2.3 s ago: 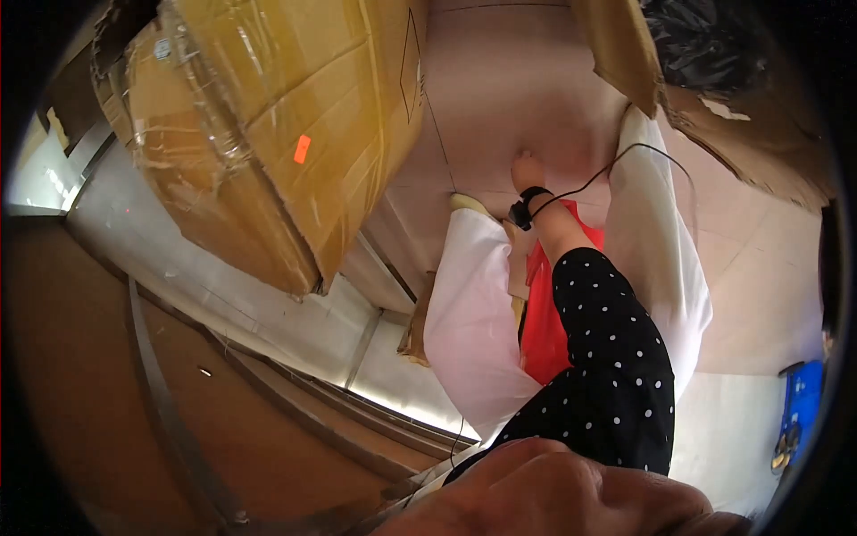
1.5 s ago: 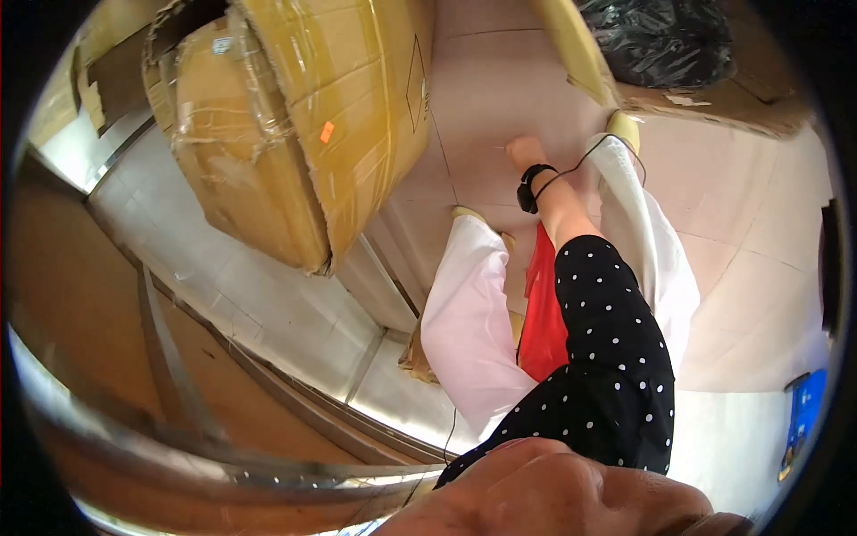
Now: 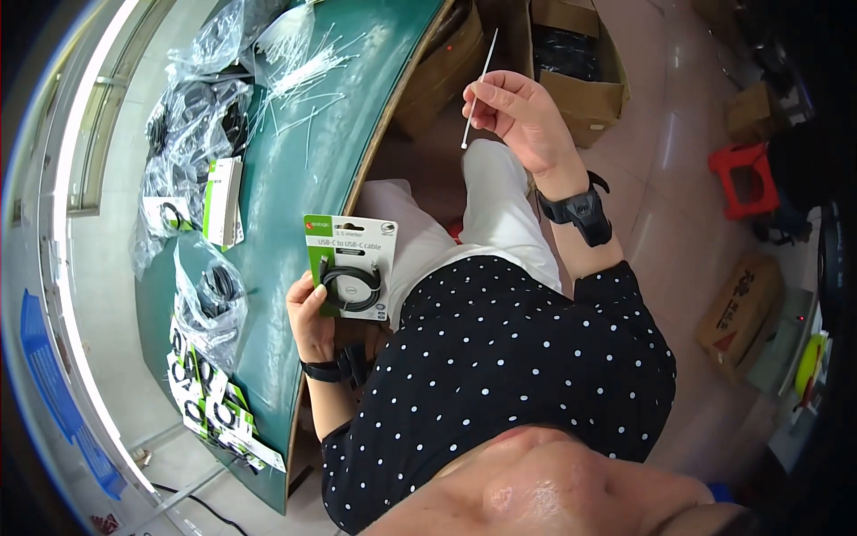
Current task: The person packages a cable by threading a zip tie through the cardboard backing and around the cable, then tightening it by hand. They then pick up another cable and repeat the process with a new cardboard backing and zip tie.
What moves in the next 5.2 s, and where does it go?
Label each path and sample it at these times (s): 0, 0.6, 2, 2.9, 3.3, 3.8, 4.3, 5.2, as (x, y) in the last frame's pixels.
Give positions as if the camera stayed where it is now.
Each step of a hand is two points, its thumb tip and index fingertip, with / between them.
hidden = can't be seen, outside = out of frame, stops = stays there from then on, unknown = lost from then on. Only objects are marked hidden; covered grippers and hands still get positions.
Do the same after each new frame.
green and white cardboard backing card: (351, 265) (374, 270) (392, 226) (353, 259) (372, 272) (404, 292) (423, 286) (351, 263)
coiled black USB-C cable: (349, 287) (367, 288) hidden hidden (372, 284) (394, 309) (413, 305) (351, 283)
white zip tie: (479, 88) (401, 106) (366, 199) (329, 226) (373, 258) hidden hidden (311, 272)
left hand: (322, 290)/(321, 273) (342, 295)/(331, 278) (384, 262)/(374, 252) (346, 292)/(337, 284) (362, 296)/(348, 284) (379, 312)/(363, 285) (390, 299)/(390, 280) (325, 283)/(326, 270)
right hand: (486, 86)/(475, 88) (402, 105)/(399, 107) (390, 207)/(375, 204) (356, 232)/(339, 234) (380, 244)/(367, 245) (420, 281)/(406, 276) (418, 272)/(400, 270) (366, 263)/(347, 236)

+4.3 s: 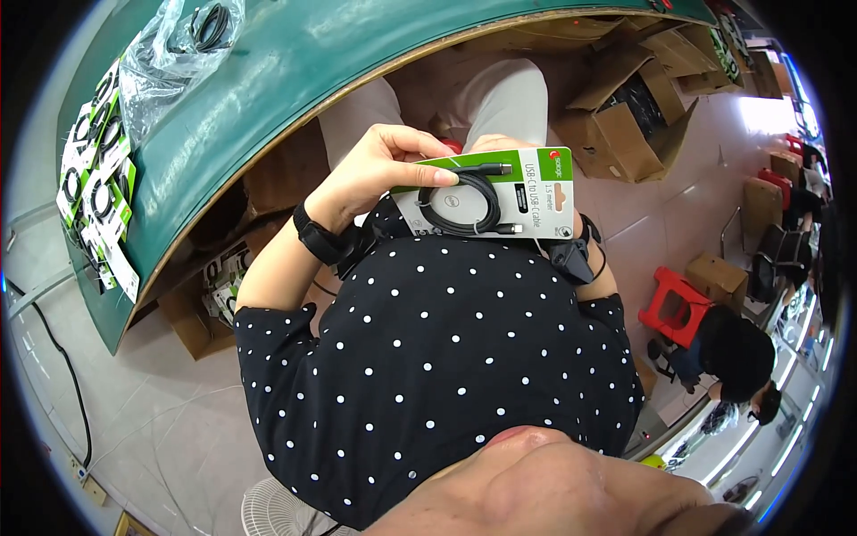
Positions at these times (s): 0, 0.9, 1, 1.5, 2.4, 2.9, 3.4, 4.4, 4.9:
green and white cardboard backing card: (487, 194) (422, 108) (406, 97) (323, 61) (403, 47) (375, 23) (355, 9) (351, 23) (360, 56)
coiled black USB-C cable: (459, 202) (400, 128) (385, 118) (310, 81) (401, 53) (367, 33) (346, 29) hidden hidden
white zip tie: hidden (358, 81) (340, 72) (264, 56) (357, 21) (332, 1) outside (378, 62) (389, 97)
left hand: (441, 179)/(452, 159) (370, 106)/(377, 92) (352, 95)/(360, 82) (277, 68)/(288, 60) (371, 40)/(374, 39) (343, 21)/(345, 18) (324, 25)/(324, 16) (340, 71)/(342, 46) (353, 102)/(357, 76)
right hand: (494, 177)/(471, 159) (424, 120)/(421, 78) (407, 108)/(404, 66) outside (401, 24)/(385, 8) (344, 3)/outside (361, 8)/outside (394, 46)/(385, 50) (399, 100)/(394, 102)

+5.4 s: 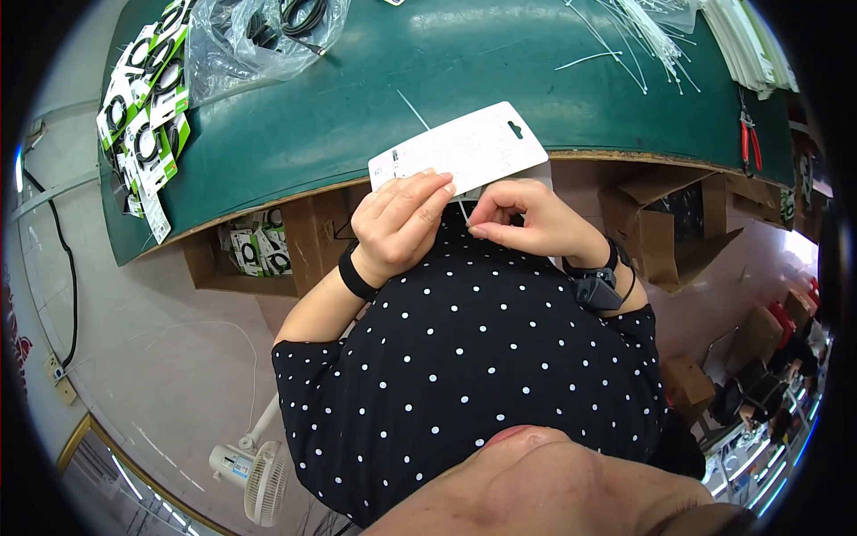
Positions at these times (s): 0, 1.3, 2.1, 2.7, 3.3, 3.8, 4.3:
green and white cardboard backing card: (459, 153) (460, 166) (466, 193) (467, 210) (470, 203) stops
white zip tie: (463, 209) (453, 228) (467, 168) (464, 173) stops
left hand: (434, 197)/(447, 183) (431, 212)/(442, 206) (444, 174)/(444, 159) (448, 178)/(456, 170) stops
right hand: (479, 233)/(478, 226) (477, 250)/(478, 246) (500, 172)/(495, 164) (472, 178)/(470, 169) (472, 179)/(477, 173) (482, 191)/(482, 184) (478, 184)/(478, 181)

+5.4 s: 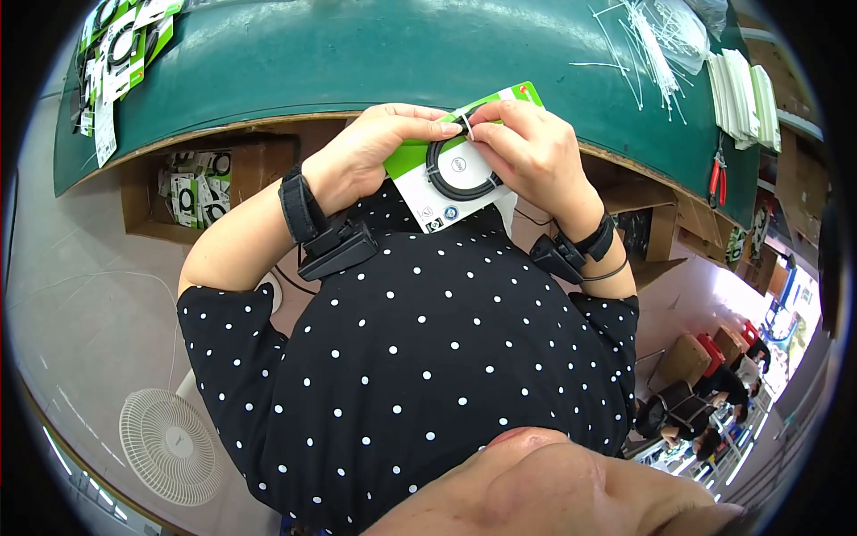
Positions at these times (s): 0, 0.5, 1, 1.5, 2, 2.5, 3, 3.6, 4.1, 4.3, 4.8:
green and white cardboard backing card: (465, 161) (463, 153) (465, 153) (477, 158) (462, 114) (453, 81) (389, 63) (356, 103) (424, 82) (439, 78) (447, 71)
coiled black USB-C cable: (463, 165) (461, 155) (466, 159) (468, 162) (447, 116) (413, 96) (377, 77) (353, 110) (419, 89) (433, 85) (439, 78)
white zip tie: (466, 123) (462, 103) (466, 104) (469, 78) (521, 70) (466, 144) (366, 88) (343, 72) (422, 44) (437, 33) (440, 32)
left hand: (452, 126)/(461, 125) (448, 116)/(459, 113) (453, 119)/(461, 114) (460, 131)/(462, 122) (449, 122)/(464, 100) (417, 120)/(443, 110) (343, 91)/(348, 70) (335, 77)/(349, 75) (404, 56)/(412, 59) (418, 52)/(427, 54) (424, 44)/(433, 48)
right hand: (483, 140)/(485, 133) (479, 131)/(478, 122) (481, 133)/(479, 120) (502, 81)/(491, 95) (513, 82)/(485, 119) (509, 118)/(471, 137) (381, 128)/(382, 131) (355, 84)/(357, 82) (435, 49)/(439, 41) (453, 47)/(457, 38) (456, 48)/(462, 39)

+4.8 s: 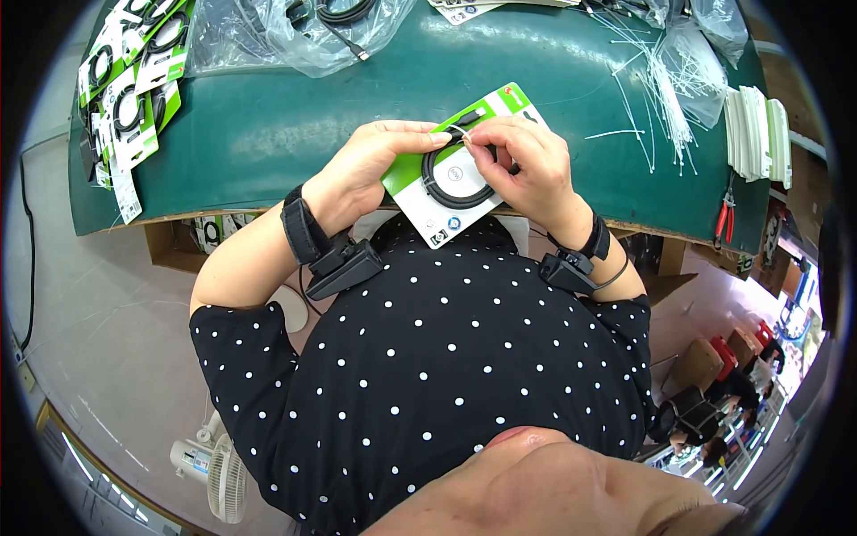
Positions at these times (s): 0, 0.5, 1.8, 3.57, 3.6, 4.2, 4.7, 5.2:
green and white cardboard backing card: (466, 165) (466, 164) (470, 144) (456, 162) stops
white zip tie: (459, 130) (456, 134) (454, 145) (431, 229) stops
left hand: (443, 138)/(452, 135) (440, 136)/(452, 134) (438, 148)/(438, 128) (410, 208)/(416, 210) (410, 208)/(415, 209) unknown
right hand: (475, 147)/(481, 141) (478, 146)/(478, 142) (475, 165)/(472, 159) (432, 205)/(428, 164) (432, 206)/(428, 164) (430, 199)/(430, 163) (432, 203)/(432, 172) (432, 202)/(431, 173)

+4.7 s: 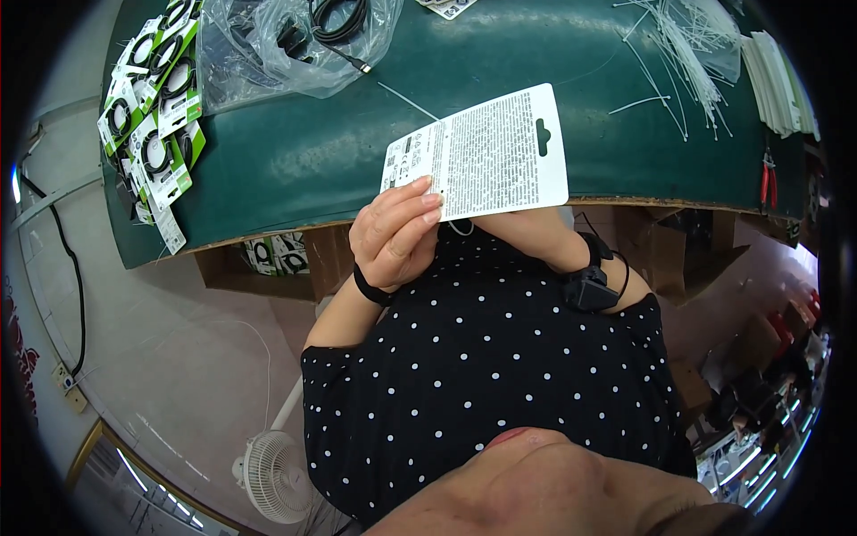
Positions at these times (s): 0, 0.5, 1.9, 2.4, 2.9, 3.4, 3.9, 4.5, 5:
green and white cardboard backing card: (475, 157) (480, 159) (482, 161) (484, 164) (482, 156) (481, 149) (429, 115) (360, 85) (349, 74)
coiled black USB-C cable: hidden hidden hidden hidden hidden hidden (422, 142) (375, 133) (365, 121)
white zip tie: (459, 232) (461, 234) (457, 229) (460, 226) (466, 233) (453, 220) (403, 193) (354, 177) (342, 172)
right hand: (459, 204)/(454, 173) (459, 203)/(454, 174) (461, 205)/(455, 168) (467, 196)/(462, 161) (474, 195)/(470, 157) (462, 193)/(453, 176) (436, 181)/(432, 172) (389, 165)/(392, 158) (371, 164)/(379, 155)

